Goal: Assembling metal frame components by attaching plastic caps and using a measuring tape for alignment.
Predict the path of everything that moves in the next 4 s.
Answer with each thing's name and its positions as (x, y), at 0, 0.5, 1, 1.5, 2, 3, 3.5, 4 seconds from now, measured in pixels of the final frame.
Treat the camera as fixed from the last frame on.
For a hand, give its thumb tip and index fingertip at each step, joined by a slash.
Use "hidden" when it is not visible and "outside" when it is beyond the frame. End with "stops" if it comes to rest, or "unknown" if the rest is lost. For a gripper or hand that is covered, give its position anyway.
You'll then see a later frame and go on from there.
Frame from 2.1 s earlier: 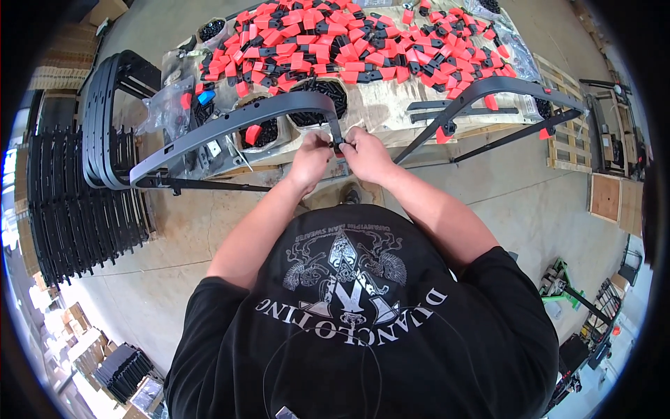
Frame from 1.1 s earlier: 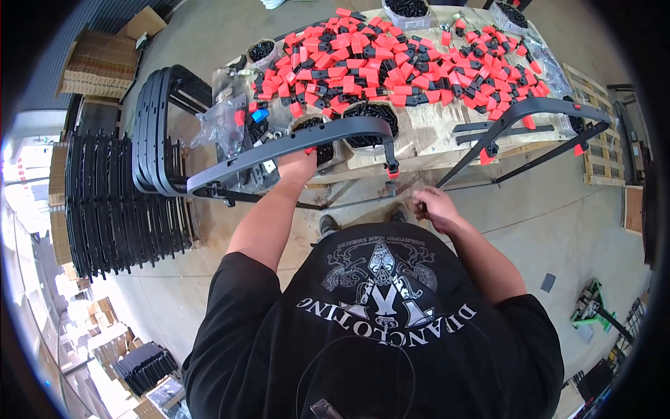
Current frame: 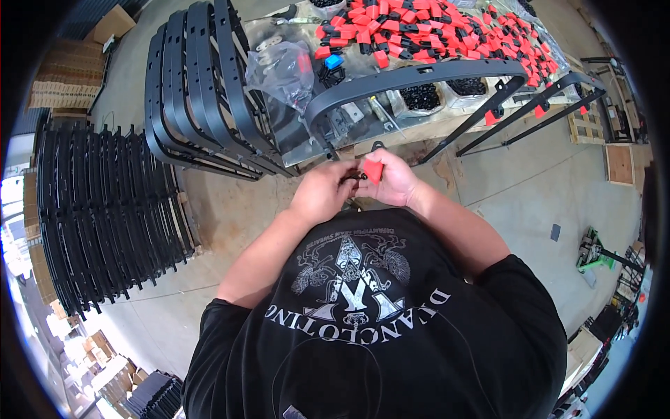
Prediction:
red and black plastic latch cap: (373, 168) (336, 164) (335, 163) (338, 172) (337, 173) (338, 174) (334, 161) (334, 166)
small black bolt: (354, 176) (320, 160) (320, 158) (323, 160) (323, 162) (323, 160) stops
left hand: (356, 186)/(355, 170) (312, 162)/(317, 161) (310, 156)/(318, 158) (312, 153)/(321, 157) (319, 150)/(323, 160) (319, 156)/(322, 164) (319, 153)/(322, 161) (316, 148)/(319, 166)
right hand: (368, 155)/(350, 164) (330, 182)/(336, 175) (333, 176)/(335, 168) (334, 171)/(333, 175) (335, 172)/(335, 176) (336, 174)/(335, 176) stops

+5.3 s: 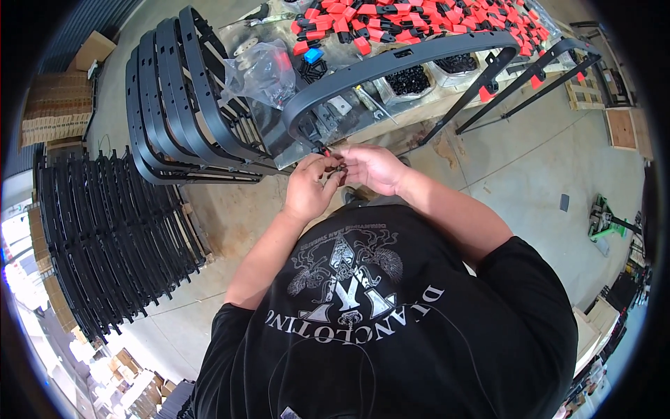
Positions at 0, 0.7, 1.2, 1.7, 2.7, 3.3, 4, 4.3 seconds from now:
left hand: (339, 178)/(336, 165) (336, 175)/(330, 165) (315, 157)/(309, 164) stops
right hand: (348, 145)/(333, 155) (339, 166)/(335, 168) (328, 150)/(327, 149) (325, 145)/(333, 156) (325, 141)/(330, 153) (324, 141)/(327, 149) (334, 121)/(343, 118) (362, 104)/(368, 91)

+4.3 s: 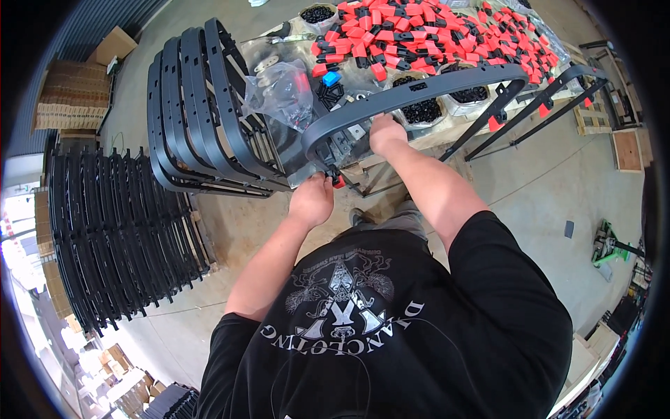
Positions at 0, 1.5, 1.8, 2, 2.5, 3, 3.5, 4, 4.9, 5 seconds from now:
silver ratchet wrench: (385, 126) (411, 176) (436, 184) (441, 192) (395, 201) (353, 186) (343, 194) (352, 208) (351, 209) (348, 187)
yellow and black T-handle hex key: (362, 97) (302, 198) (306, 188) (312, 185) (320, 179) (320, 179) (319, 184) stops
left hand: (328, 181)/(321, 186) (301, 193)/(294, 188) (306, 179)/(300, 183) (311, 179)/(304, 182) (316, 178)/(313, 175) (316, 178)/(315, 176) (319, 174)/(316, 177) stops
right hand: (375, 130)/(381, 118) (402, 186)/(405, 190) (425, 192)/(428, 192) (430, 199)/(432, 199) (388, 210)/(393, 209) (359, 188)/(360, 174) (343, 197)/(350, 197) (341, 192)/(344, 190) (343, 197)/(349, 197) (344, 197)/(351, 197)

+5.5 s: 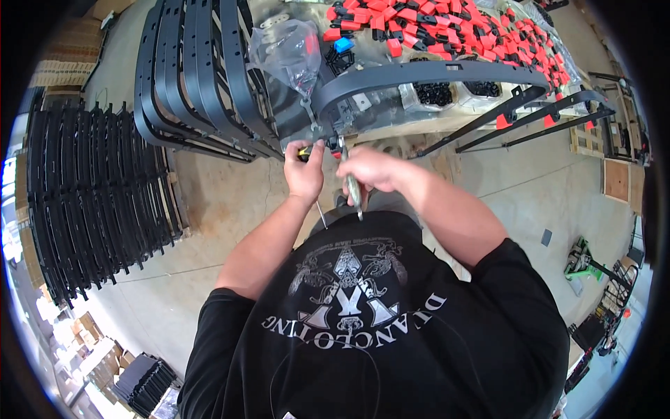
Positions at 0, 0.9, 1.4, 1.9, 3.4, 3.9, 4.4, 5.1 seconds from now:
silver ratchet wrench: (352, 183) (350, 185) (346, 162) (348, 160) (444, 190) (473, 149) (481, 145) (503, 142)
yellow and black T-handle hex key: (308, 158) (305, 158) (308, 157) (308, 156) (295, 171) (484, 136) (515, 137) (499, 117)
left hand: (320, 143)/(312, 147) (318, 142)/(310, 146) (319, 143)/(311, 148) (319, 143)/(310, 145) (314, 164)/(310, 171) (481, 160)/(473, 155) (490, 135)/(480, 124) (512, 131)/(505, 126)
right hand: (340, 174)/(343, 178) (343, 176)/(346, 182) (344, 176)/(351, 172) (344, 174)/(348, 165) (432, 193)/(431, 190) (480, 135)/(460, 129) (515, 139)/(507, 133) (506, 109)/(496, 115)

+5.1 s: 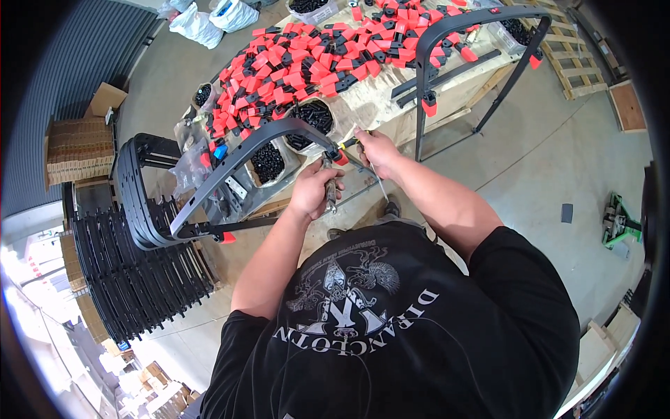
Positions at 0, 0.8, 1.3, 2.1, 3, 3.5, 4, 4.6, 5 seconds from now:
silver ratchet wrench: (330, 186) (326, 185) (342, 182) (333, 181) (344, 189) (344, 184) (339, 182) (349, 183) (295, 205)
yellow and black T-handle hex key: (355, 145) (358, 142) (363, 136) (366, 138) (363, 138) (367, 137) (362, 137) stops
left hand: (335, 170)/(337, 163) (337, 169)/(345, 168) (349, 186)/(347, 183) (335, 165)/(344, 172) (353, 182)/(356, 189) (350, 178)/(347, 189) (355, 180)/(351, 184) (356, 178)/(343, 174) (305, 200)/(305, 196)
right hand: (356, 133)/(356, 142) (352, 129)/(360, 141) (354, 131)/(365, 135) (347, 140)/(371, 139) (346, 140)/(369, 137) (349, 142)/(372, 137) (347, 142)/(369, 136) (371, 187)/(382, 177) (349, 151)/(353, 133)

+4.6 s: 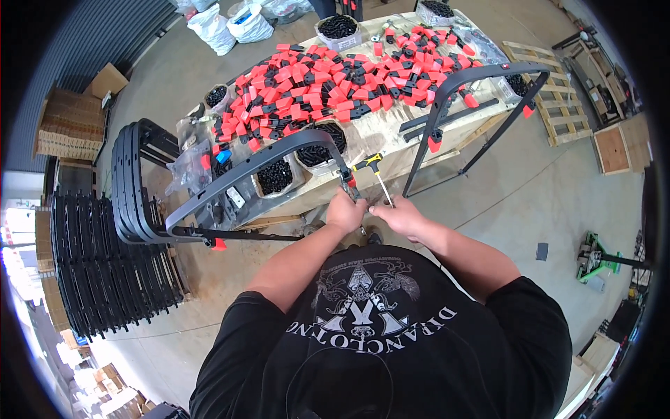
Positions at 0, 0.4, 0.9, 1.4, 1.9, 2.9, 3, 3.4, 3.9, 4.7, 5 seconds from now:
red and black plastic latch cap: (217, 244) (217, 244) (217, 244) (217, 244) (217, 244) (216, 243) (217, 242) (210, 257) (222, 242) (228, 238) (233, 239)
red and black plastic latch cap: (349, 179) (349, 179) (349, 179) (349, 179) (349, 179) (353, 173) (354, 172) (352, 172) (357, 170) (362, 170) (357, 173)
silver ratchet wrench: (353, 204) (300, 218) (238, 205) (253, 201) stops
yellow and black T-handle hex key: (372, 166) (368, 164) (374, 163) (360, 233) (269, 200) (251, 171) stops
black U-shaped metal frame: (243, 170) (243, 170) (243, 170) (243, 170) (243, 170) (265, 178) (268, 177) (262, 179) (275, 176) (285, 164) (279, 163)
left hand: (359, 201)/(346, 196) (308, 215)/(308, 212) (253, 207)/(244, 199) (257, 279)/(257, 276) (246, 266)/(246, 262) (227, 241)/(223, 240) (228, 244)/(227, 246) (223, 258)/(219, 261) (231, 239)/(221, 238) (235, 237)/(228, 229) (252, 245)/(247, 245)
right hand: (374, 210)/(382, 203) (359, 174)/(363, 158) (360, 172)/(367, 160) (346, 241)/(351, 239) (270, 221)/(278, 220) (350, 179)/(363, 167) (349, 179)/(363, 167) (346, 175)/(365, 166) (349, 173)/(368, 163) (356, 175)/(372, 163) (352, 186)/(372, 179)

